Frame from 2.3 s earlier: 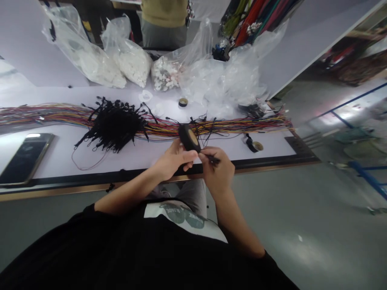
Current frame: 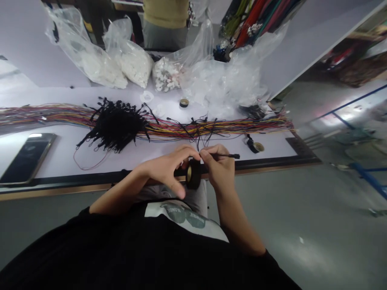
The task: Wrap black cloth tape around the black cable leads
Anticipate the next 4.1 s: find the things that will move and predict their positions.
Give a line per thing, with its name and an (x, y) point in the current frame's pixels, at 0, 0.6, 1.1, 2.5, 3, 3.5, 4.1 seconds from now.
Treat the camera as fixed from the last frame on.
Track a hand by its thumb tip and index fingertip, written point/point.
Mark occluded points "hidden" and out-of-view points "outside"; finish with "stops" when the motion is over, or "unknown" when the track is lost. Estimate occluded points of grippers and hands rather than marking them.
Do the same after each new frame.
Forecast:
large black cloth tape roll: (193, 174) (182, 143) (190, 163) (193, 145) (185, 146) (187, 144) (187, 164)
black cable lead with connector: (209, 155) (205, 159) (209, 155) (210, 153) (209, 151) (210, 151) (217, 148)
left hand: (193, 187)/(198, 159) (191, 149)/(191, 153) (193, 169)/(191, 155) (194, 160)/(190, 156) (190, 155)/(191, 158) (187, 156)/(186, 161) (197, 179)/(189, 147)
right hand: (200, 150)/(204, 156) (196, 155)/(197, 160) (198, 151)/(202, 157) (200, 147)/(206, 159) (193, 149)/(196, 152) (195, 146)/(199, 152) (202, 144)/(207, 153)

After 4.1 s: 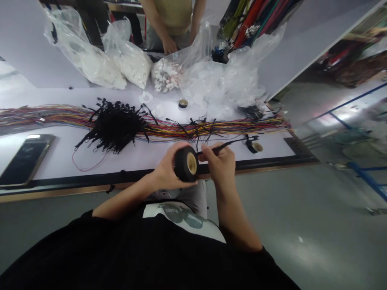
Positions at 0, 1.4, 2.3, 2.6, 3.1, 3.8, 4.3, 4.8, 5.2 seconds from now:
large black cloth tape roll: (186, 164) (195, 176) (189, 154) (188, 148) (193, 161) (194, 153) (192, 150) (184, 136) (191, 142)
black cable lead with connector: (216, 148) (228, 147) (225, 156) (218, 155) (201, 140) (183, 137) (178, 142) (173, 138) (178, 135)
left hand: (196, 179)/(189, 148) (196, 189)/(195, 156) (187, 158)/(190, 154) (188, 155)/(189, 158) (184, 156)/(188, 156) (184, 159)/(183, 166) (182, 162)/(181, 167) (176, 156)/(171, 160) (178, 160)/(172, 166)
right hand: (201, 144)/(206, 153) (200, 148)/(204, 154) (198, 148)/(200, 157) (196, 147)/(199, 158) (189, 160)/(184, 154) (189, 160)/(183, 153) (185, 158)/(182, 156) (182, 144)/(176, 140) (182, 152)/(175, 140)

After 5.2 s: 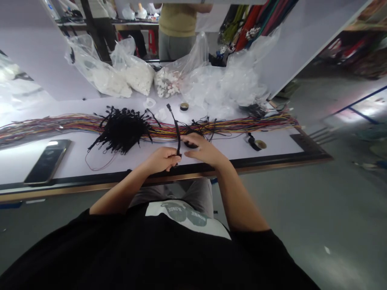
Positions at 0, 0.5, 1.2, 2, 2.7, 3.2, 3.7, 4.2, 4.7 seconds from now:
large black cloth tape roll: (192, 141) (193, 138) (200, 137) (236, 146) (222, 145) (222, 145) (222, 145) (221, 144) (194, 165)
black cable lead with connector: (178, 135) (187, 145) (127, 133) hidden hidden hidden hidden hidden hidden
black cable lead with connector: hidden hidden hidden (189, 122) (189, 144) (180, 181) (183, 184) (183, 168) (181, 160)
left hand: (179, 159)/(174, 164) (176, 157)/(174, 158) (134, 137)/(128, 145) (185, 121)/(185, 120) (184, 144)/(183, 152) (185, 176)/(184, 176) (182, 186)/(181, 184) (184, 168)/(182, 171) (187, 162)/(189, 158)
right hand: (184, 151)/(177, 140) (175, 146)/(183, 154) (200, 145)/(196, 138) (230, 150)/(229, 145) (202, 147)/(204, 139) (183, 168)/(190, 173) (187, 166)/(195, 173) (220, 150)/(219, 139) (192, 171)/(191, 158)

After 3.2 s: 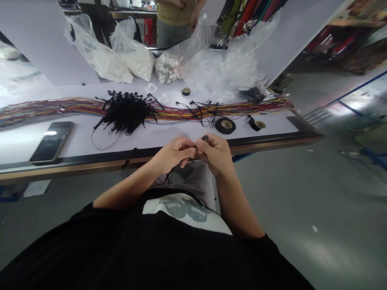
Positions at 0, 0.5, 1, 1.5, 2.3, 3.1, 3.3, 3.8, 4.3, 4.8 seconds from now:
large black cloth tape roll: (225, 126) (225, 126) (224, 126) (202, 140) (204, 143) (203, 146) (200, 140) (185, 136) (194, 162) (192, 127)
black cable lead with connector: (190, 151) (194, 155) (191, 143) (190, 135) (191, 136) (194, 140) (194, 141) (195, 152) (198, 144) (195, 143)
left hand: (194, 150)/(194, 149) (191, 160)/(190, 158) (191, 145)/(190, 147) (195, 137)/(197, 134) (191, 138)/(192, 135) (193, 140)/(192, 143) (193, 140)/(192, 139) (199, 149)/(195, 150) (194, 149)/(197, 147) (193, 143)/(189, 132)
right hand: (194, 139)/(199, 146) (197, 138)/(204, 146) (223, 132)/(223, 122) (200, 146)/(198, 136) (201, 141)/(196, 141) (194, 141)/(191, 143) (196, 143)/(192, 134) (195, 146)/(189, 137) (200, 140)/(202, 145) (198, 139)/(199, 142)

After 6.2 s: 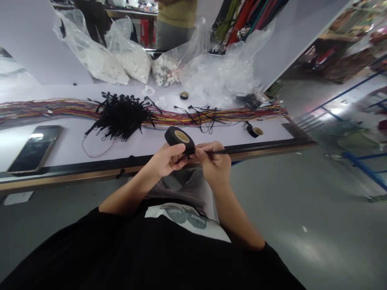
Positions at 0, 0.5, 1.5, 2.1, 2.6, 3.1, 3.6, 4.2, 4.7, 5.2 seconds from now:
large black cloth tape roll: (180, 141) (186, 136) (184, 136) (184, 165) (189, 141) (181, 141) (193, 151) (184, 138) (187, 170) (191, 144)
black cable lead with connector: (198, 153) (197, 148) (199, 148) (209, 148) (206, 152) (209, 156) (215, 151) (212, 155) (222, 149) (223, 154)
left hand: (188, 144)/(188, 149) (189, 149)/(189, 152) (188, 150)/(188, 153) (190, 187)/(193, 153) (190, 153)/(189, 151) (184, 150)/(186, 151) (192, 170)/(191, 153) (189, 143)/(181, 132) (188, 190)/(195, 153) (191, 153)/(192, 154)

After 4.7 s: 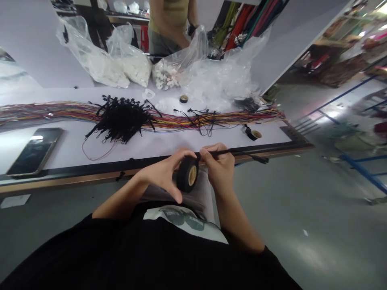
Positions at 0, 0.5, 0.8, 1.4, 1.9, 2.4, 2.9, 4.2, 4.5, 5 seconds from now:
large black cloth tape roll: (187, 173) (191, 147) (188, 139) (184, 147) (187, 156) (192, 149) (199, 158) (194, 148) (193, 145) (197, 139)
black cable lead with connector: (222, 152) (223, 157) (227, 162) (229, 158) (232, 155) (231, 157) (193, 127) (183, 134) (179, 133) (178, 135)
left hand: (188, 193)/(194, 156) (191, 155)/(192, 157) (193, 155)/(186, 153) (191, 159)/(190, 157) (198, 177)/(197, 156) (193, 158)/(191, 160) (187, 153)/(182, 158) (183, 156)/(182, 162) (180, 153)/(178, 158) (184, 159)/(181, 165)
right hand: (200, 148)/(204, 154) (194, 152)/(195, 155) (198, 151)/(200, 153) (198, 149)/(202, 158) (202, 148)/(205, 159) (197, 148)/(203, 159) (190, 155)/(188, 147) (188, 154)/(186, 154) (185, 152)/(183, 152) (197, 143)/(190, 138)

